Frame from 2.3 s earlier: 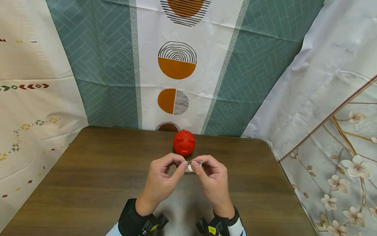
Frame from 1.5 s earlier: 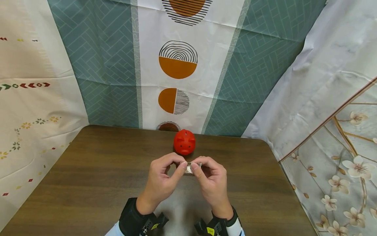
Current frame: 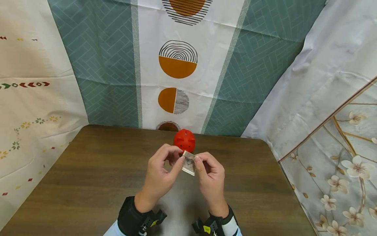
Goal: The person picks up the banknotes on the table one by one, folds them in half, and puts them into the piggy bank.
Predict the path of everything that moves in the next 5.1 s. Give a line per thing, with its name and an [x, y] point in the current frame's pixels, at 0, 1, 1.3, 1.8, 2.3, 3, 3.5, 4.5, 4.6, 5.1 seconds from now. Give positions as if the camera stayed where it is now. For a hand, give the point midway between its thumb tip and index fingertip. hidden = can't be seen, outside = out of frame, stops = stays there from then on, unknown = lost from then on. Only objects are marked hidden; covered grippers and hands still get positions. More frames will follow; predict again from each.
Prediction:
folded paper banknote: [189, 163] [189, 173] [189, 171] [188, 170] [191, 157] [188, 165] [189, 169] [189, 166] stops
left hand: [183, 157] [186, 166] [184, 163] [182, 162] [190, 166] [185, 161] [187, 165] [182, 161] [182, 161] [180, 158]

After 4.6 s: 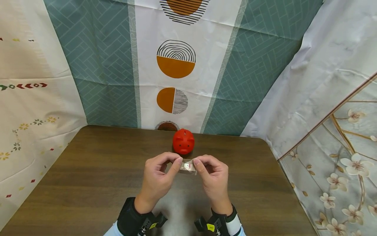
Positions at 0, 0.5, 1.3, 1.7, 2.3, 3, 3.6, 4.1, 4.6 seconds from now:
folded paper banknote: [187, 166] [188, 164] [189, 158] [190, 158] [189, 161] [189, 166] stops
left hand: [181, 161] [179, 158] [178, 158] [183, 163] stops
right hand: [193, 161] [195, 158] [191, 164] [191, 163] [191, 167] [188, 169] [190, 167] [191, 167] [192, 163]

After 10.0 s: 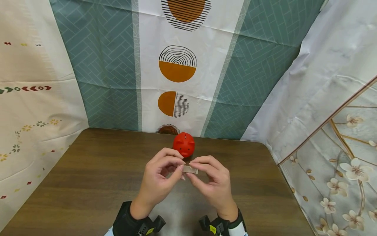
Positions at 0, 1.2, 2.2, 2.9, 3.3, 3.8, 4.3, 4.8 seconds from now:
left hand: [183, 168] [185, 175] [185, 170] [184, 170] [184, 169] [182, 167] [185, 173] [186, 175]

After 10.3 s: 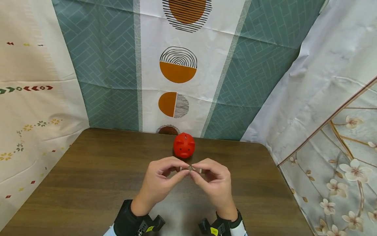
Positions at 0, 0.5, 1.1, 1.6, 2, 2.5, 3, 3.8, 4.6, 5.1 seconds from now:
folded paper banknote: [191, 168] [191, 169] [191, 167] [188, 165] [191, 151] [187, 128] [187, 131] [186, 133] hidden hidden
left hand: [186, 172] [186, 171] [185, 171] [183, 166] [180, 155] [181, 142] stops
right hand: [191, 171] [190, 172] [192, 171] [190, 170] [193, 154] [187, 127] [186, 132] [185, 135] [181, 138] [182, 138]

